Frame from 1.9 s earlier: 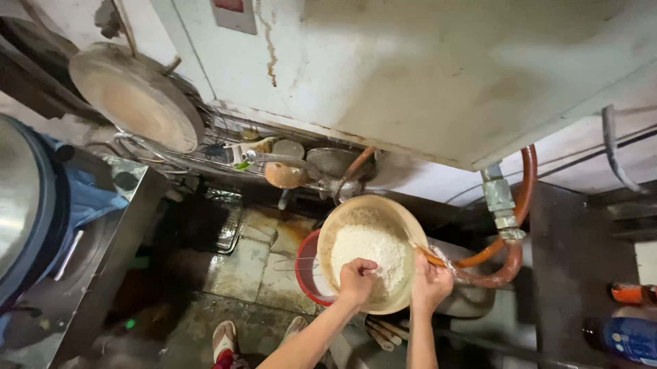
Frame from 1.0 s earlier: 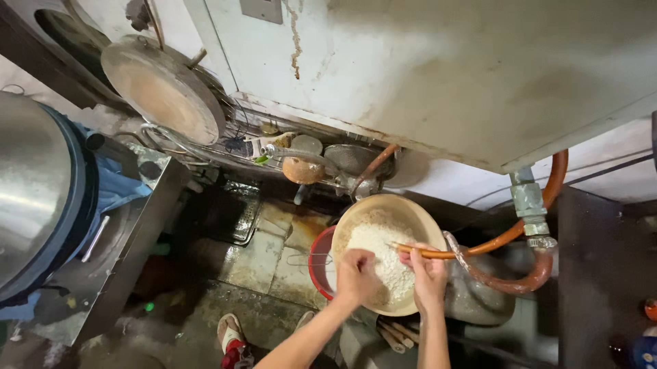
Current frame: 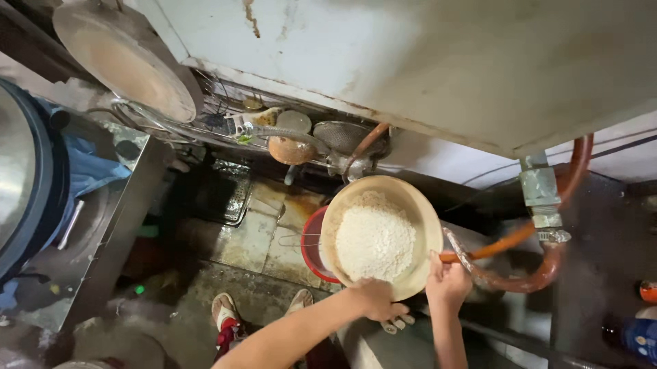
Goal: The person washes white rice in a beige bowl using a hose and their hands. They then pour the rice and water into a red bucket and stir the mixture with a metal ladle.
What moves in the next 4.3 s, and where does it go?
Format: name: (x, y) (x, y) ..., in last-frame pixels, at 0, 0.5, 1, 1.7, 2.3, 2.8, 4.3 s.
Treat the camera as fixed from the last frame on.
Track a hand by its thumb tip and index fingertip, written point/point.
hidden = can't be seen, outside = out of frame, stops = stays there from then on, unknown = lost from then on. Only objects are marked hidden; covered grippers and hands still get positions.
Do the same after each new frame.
orange hose: (515, 238) (513, 227) (504, 225) (515, 232) (512, 232) (511, 238) (511, 238)
left hand: (413, 310)/(376, 319) (405, 318)/(383, 310) (346, 293)/(351, 271) (360, 287)/(358, 276) (339, 239)/(355, 231) (372, 206)/(379, 195) (344, 232)/(344, 214)
right hand: (436, 254)/(441, 259) (422, 266)/(426, 272) (410, 258)/(414, 256) (429, 239)/(434, 235) (435, 269)/(443, 261) (438, 274)/(449, 269) (439, 297)/(440, 291)

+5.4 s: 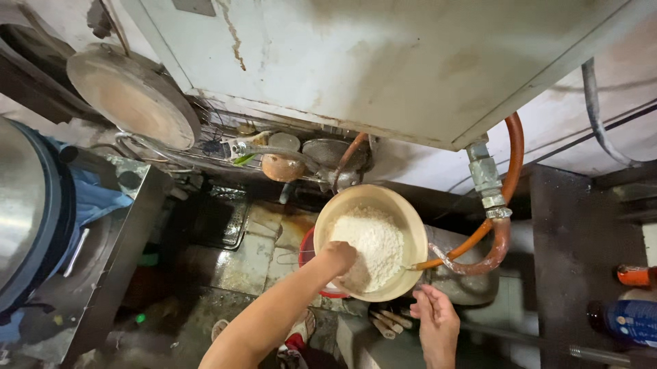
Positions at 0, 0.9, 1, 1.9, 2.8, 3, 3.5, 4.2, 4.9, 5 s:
orange hose: (480, 232) (480, 232) (480, 232) (480, 232) (490, 239) stops
left hand: (342, 270)/(345, 262) (364, 269)/(369, 271) (399, 278)/(376, 296) (382, 261)/(389, 260) (391, 240)/(400, 240) (387, 236)/(396, 243) (400, 241)/(404, 249) (374, 286)/(395, 279) (384, 280)/(387, 275) (386, 278)/(393, 272)
right hand: (422, 295)/(423, 288) (429, 300)/(428, 292) (423, 297)/(424, 292) (429, 298)/(432, 297) (420, 274)/(429, 276) (421, 270)/(428, 274) (424, 273)/(430, 275) (426, 275)/(432, 280) (422, 272)/(430, 274) (422, 272)/(430, 273)

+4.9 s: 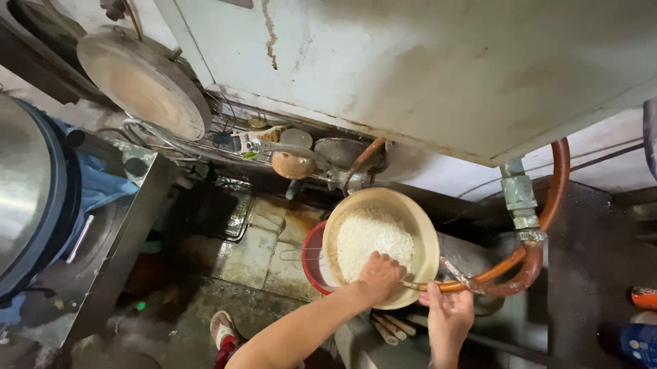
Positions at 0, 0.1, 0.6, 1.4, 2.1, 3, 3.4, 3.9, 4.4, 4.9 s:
orange hose: (514, 257) (514, 257) (509, 248) (494, 229) (489, 226) (506, 240) (497, 236) (504, 236) (502, 232) (499, 232)
left hand: (393, 286)/(395, 281) (395, 285)/(402, 279) (388, 274)/(388, 280) (318, 245)/(331, 233) (384, 312)/(340, 312) (359, 306)/(349, 286) (367, 309)/(354, 293) (372, 309)/(359, 300) (357, 304)/(347, 278) (332, 282)/(330, 267)
right hand: (434, 283)/(442, 285) (434, 283)/(442, 284) (438, 264)/(438, 284) (411, 271)/(414, 266) (418, 278)/(419, 273) (430, 262)/(437, 276) (410, 273)/(413, 279) (422, 275)/(433, 285) (419, 279)/(424, 282) (406, 275)/(408, 271)

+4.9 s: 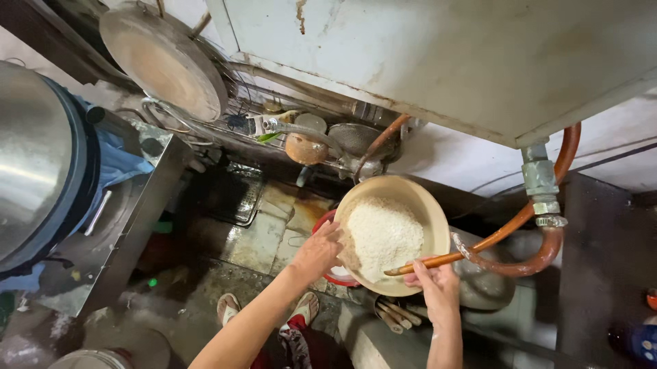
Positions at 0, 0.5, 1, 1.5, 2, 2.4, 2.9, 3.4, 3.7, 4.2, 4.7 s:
left hand: (340, 267)/(339, 252) (333, 257)/(337, 253) (343, 267)/(339, 251) (342, 267)/(335, 252) (343, 263)/(334, 254) (351, 258)/(349, 256) (364, 282)/(366, 269) (386, 277)/(390, 276) (384, 277)/(384, 273) (384, 253)/(399, 246) (405, 269)/(396, 277)
right hand: (416, 262)/(418, 259) (407, 236)/(410, 230) (443, 241)/(443, 238) (444, 253)/(446, 269) (443, 268)/(449, 264) (444, 285)/(449, 280) (424, 285)/(429, 279) stops

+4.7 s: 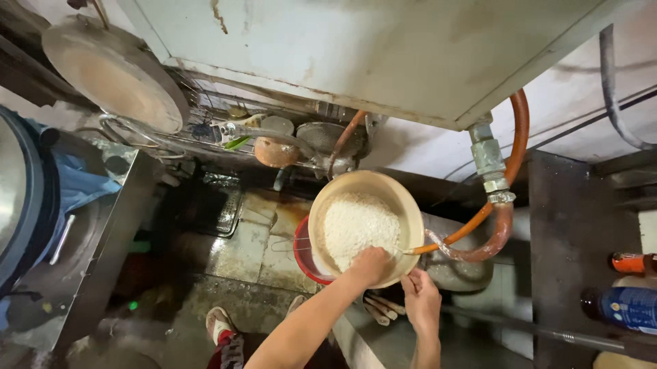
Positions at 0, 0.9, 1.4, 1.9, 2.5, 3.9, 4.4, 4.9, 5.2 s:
orange hose: (479, 216) (483, 219) (485, 219) (487, 219) (487, 218) (483, 213) (487, 208) (474, 203) (473, 200)
left hand: (385, 261)/(378, 270) (374, 279)/(382, 273) (387, 260)/(394, 257) (385, 261)/(386, 260) (391, 267)/(368, 274) (318, 253)/(319, 248) (315, 255)/(316, 229) (327, 275)/(316, 254) (318, 272)/(322, 265)
right hand: (403, 273)/(408, 271) (418, 259)/(422, 256) (416, 257)/(420, 260) (419, 259)/(428, 269) (414, 246)/(419, 242) (404, 235)/(412, 229) (418, 249)/(427, 264) (397, 250)/(402, 252) (384, 244)/(391, 241)

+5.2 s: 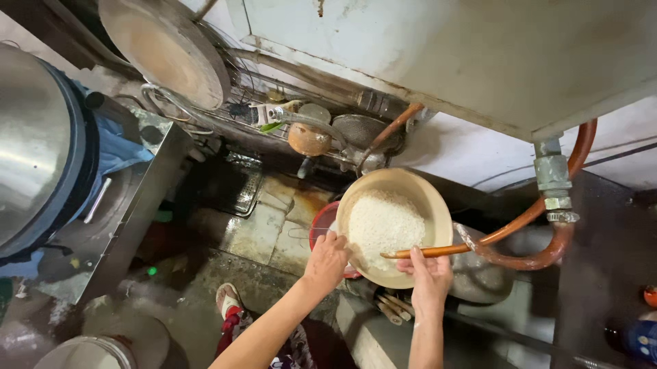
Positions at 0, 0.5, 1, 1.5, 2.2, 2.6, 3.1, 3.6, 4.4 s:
orange hose: (524, 218) (527, 219) (545, 277) stops
metal strainer ladle with wire handle: hidden hidden (331, 237) (331, 237) (331, 237) (331, 237) (320, 297) (319, 288) (322, 273)
left hand: (340, 267)/(345, 260) (340, 262)/(344, 256) (292, 253)/(294, 244) (261, 253)/(263, 243) (243, 293)/(249, 289) (257, 290)/(259, 277) (278, 282)/(281, 284) (288, 294)/(285, 295) (299, 279)/(298, 272)
right hand: (414, 249)/(420, 246) (445, 259)/(447, 268) (457, 296)/(464, 296) (400, 340)/(404, 337) (299, 327)/(301, 322) (313, 301)/(315, 296) (314, 292)/(315, 293) (322, 288)/(319, 289) (329, 278)/(326, 281)

